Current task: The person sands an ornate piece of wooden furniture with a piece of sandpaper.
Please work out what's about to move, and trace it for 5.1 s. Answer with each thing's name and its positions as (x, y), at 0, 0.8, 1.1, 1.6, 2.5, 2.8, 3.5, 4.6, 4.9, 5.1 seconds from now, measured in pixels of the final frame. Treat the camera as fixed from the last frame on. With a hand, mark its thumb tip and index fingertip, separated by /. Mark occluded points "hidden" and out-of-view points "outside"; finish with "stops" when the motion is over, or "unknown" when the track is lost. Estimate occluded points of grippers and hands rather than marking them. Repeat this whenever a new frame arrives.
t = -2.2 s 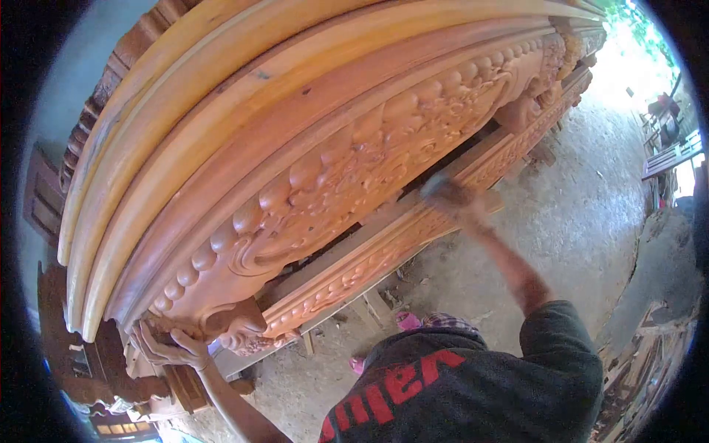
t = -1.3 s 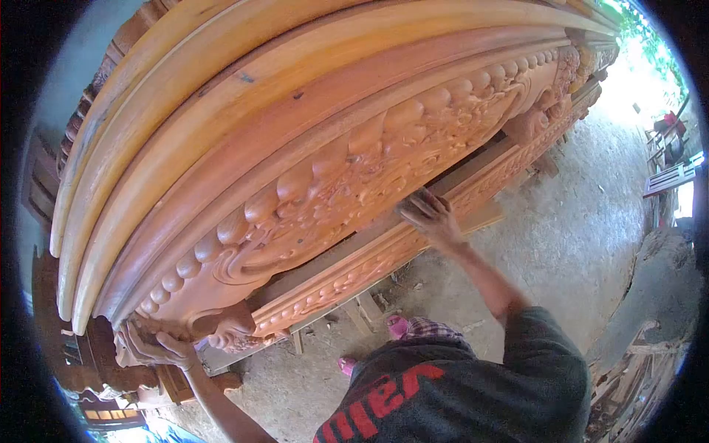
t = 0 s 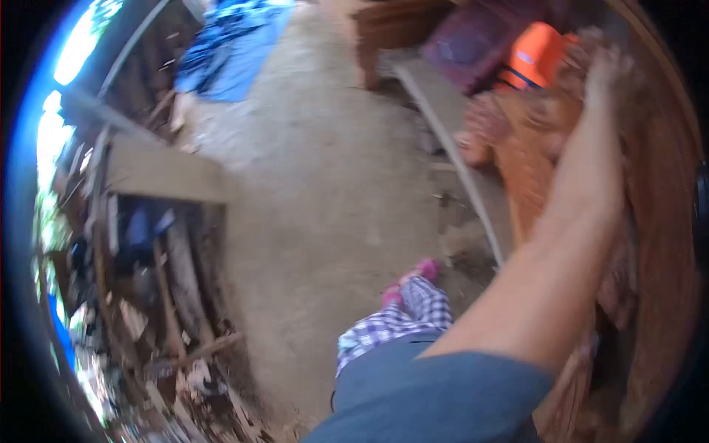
folded blue-grey sandpaper: hidden (561, 215) (570, 312) (559, 220) (567, 255) (569, 265) (569, 189) (597, 327) stops
right hand: (603, 316)/(610, 301) (555, 235)/(554, 215) (559, 327)/(568, 307) (557, 244)/(559, 223) (536, 198)/(538, 181) (568, 286)/(569, 272) (562, 217)/(567, 198) (586, 330)/(597, 324) (579, 332)/(599, 318) (579, 335)/(600, 324)

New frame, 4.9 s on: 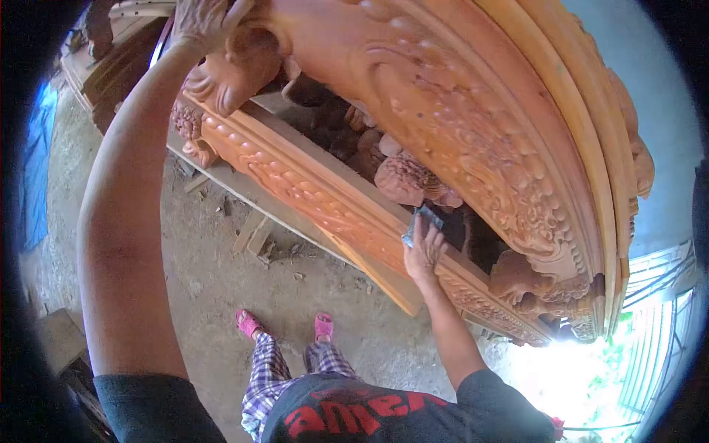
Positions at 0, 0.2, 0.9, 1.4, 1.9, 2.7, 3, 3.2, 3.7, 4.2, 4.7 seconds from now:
folded blue-grey sandpaper: (423, 225) (424, 228) (441, 243) (475, 307) (585, 297) (588, 235) (575, 216) (596, 264) (588, 253) (493, 72) (589, 259)
left hand: outside outside (291, 348)/(277, 342) (413, 292)/(421, 269) (445, 262)/(445, 240) (451, 266)/(459, 239) (447, 264)/(450, 235) (447, 265)/(446, 234) (452, 267)/(450, 239) (442, 265)/(439, 238) (450, 266)/(446, 235)
right hand: (406, 242)/(419, 215) (411, 244)/(425, 219) (430, 255)/(444, 236) (474, 314)/(481, 300) (571, 289)/(589, 291) (572, 236)/(599, 230) (549, 241)/(578, 226) (581, 276)/(598, 266) (576, 259)/(595, 249) (460, 126)/(487, 76) (569, 273)/(587, 261)

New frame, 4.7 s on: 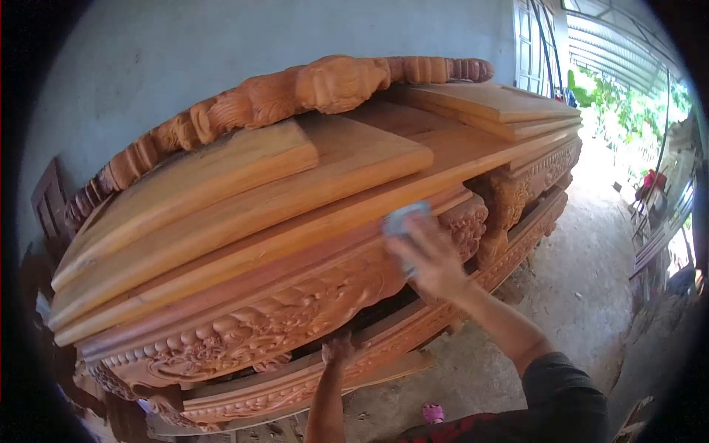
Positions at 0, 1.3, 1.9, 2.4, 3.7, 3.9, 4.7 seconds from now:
folded blue-grey sandpaper: (405, 226) (501, 215) (451, 299) (459, 248) (496, 226) (486, 211) (464, 233)
left hand: (370, 345)/(347, 328) (367, 347)/(342, 329) (367, 345)/(341, 330) (370, 345)/(339, 331) (356, 349)/(330, 333) (363, 347)/(334, 334) (437, 308)/(432, 301)
right hand: (410, 261)/(397, 240) (500, 229)/(493, 205) (450, 316)/(449, 298) (456, 274)/(461, 255) (499, 235)/(491, 220) (486, 206)/(469, 202) (468, 231)/(451, 230)

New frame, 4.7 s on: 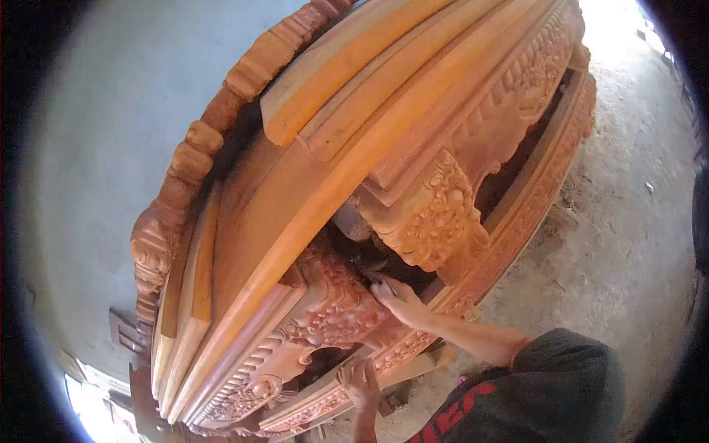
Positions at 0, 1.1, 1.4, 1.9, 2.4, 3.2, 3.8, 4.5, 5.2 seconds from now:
folded blue-grey sandpaper: (377, 280) (404, 307) (390, 286) (398, 302) (404, 269) (425, 86) (390, 140) (256, 243) outside
left hand: (370, 364)/(362, 359) (349, 296)/(322, 279) (354, 297)/(326, 284) (372, 312)/(337, 310) (379, 328)/(341, 336) (382, 335)/(356, 330) (374, 353)/(374, 350) (269, 273)/(239, 266) (253, 285)/(235, 278)
right hand: (369, 288)/(363, 277) (410, 317)/(401, 309) (388, 296)/(384, 291) (406, 313)/(396, 304) (364, 271)/(363, 264) (440, 136)/(417, 89) (419, 163)/(396, 151) (279, 249)/(249, 231) outside

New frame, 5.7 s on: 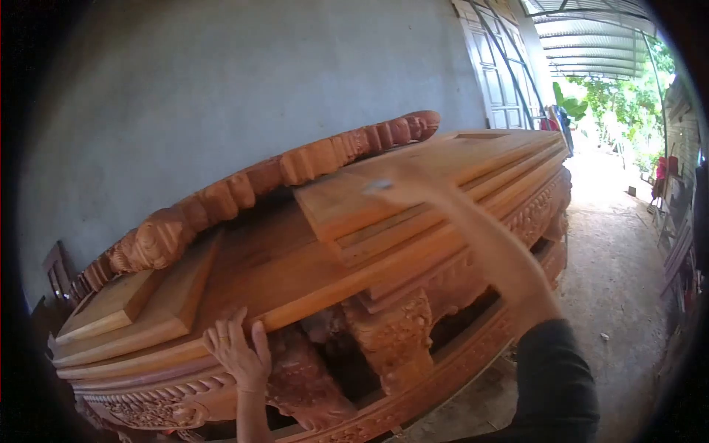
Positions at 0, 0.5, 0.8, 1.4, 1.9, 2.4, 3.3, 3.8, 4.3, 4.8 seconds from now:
folded blue-grey sandpaper: (378, 186) (313, 203) (436, 161) (457, 168) (356, 240) (520, 165) (533, 171) (408, 290) (420, 260) (433, 227)
left hand: (257, 323)/(241, 311) (256, 323)/(243, 313) (252, 324)/(239, 312) (254, 323)/(242, 311) (255, 324)/(242, 310) (269, 319)/(244, 310) (281, 315)/(239, 311) (279, 314)/(240, 308) (350, 306)/(306, 309) (398, 277)/(360, 288)
right hand: (377, 189)/(381, 180) (317, 207)/(324, 197) (419, 165)/(430, 156) (452, 170)/(451, 164) (377, 266)/(374, 246) (510, 171)/(510, 162) (524, 177)/(525, 165) (431, 309)/(415, 298) (547, 202)/(545, 196) (443, 251)/(436, 233)

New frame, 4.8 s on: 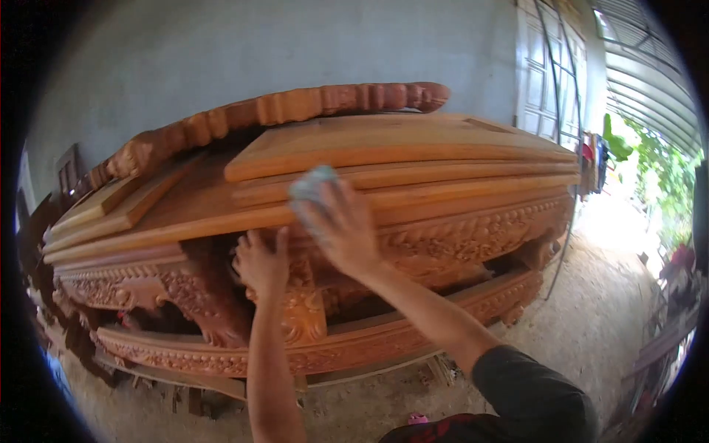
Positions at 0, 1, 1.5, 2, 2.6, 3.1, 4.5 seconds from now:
folded blue-grey sandpaper: (314, 194) (548, 166) (462, 144) (470, 132) (351, 132) hidden (509, 133)
left hand: (285, 232)/(253, 230) (287, 237)/(267, 223) (366, 149)/(352, 137) (364, 150)/(349, 137) (366, 146)/(340, 120) (365, 146)/(346, 133) (503, 157)/(494, 137)
right hand: (324, 222)/(307, 200) (543, 182)/(547, 168) (458, 148)/(458, 140) (468, 135)/(468, 139) (361, 138)/(351, 139) (496, 136)/(495, 133) (517, 139)/(503, 136)

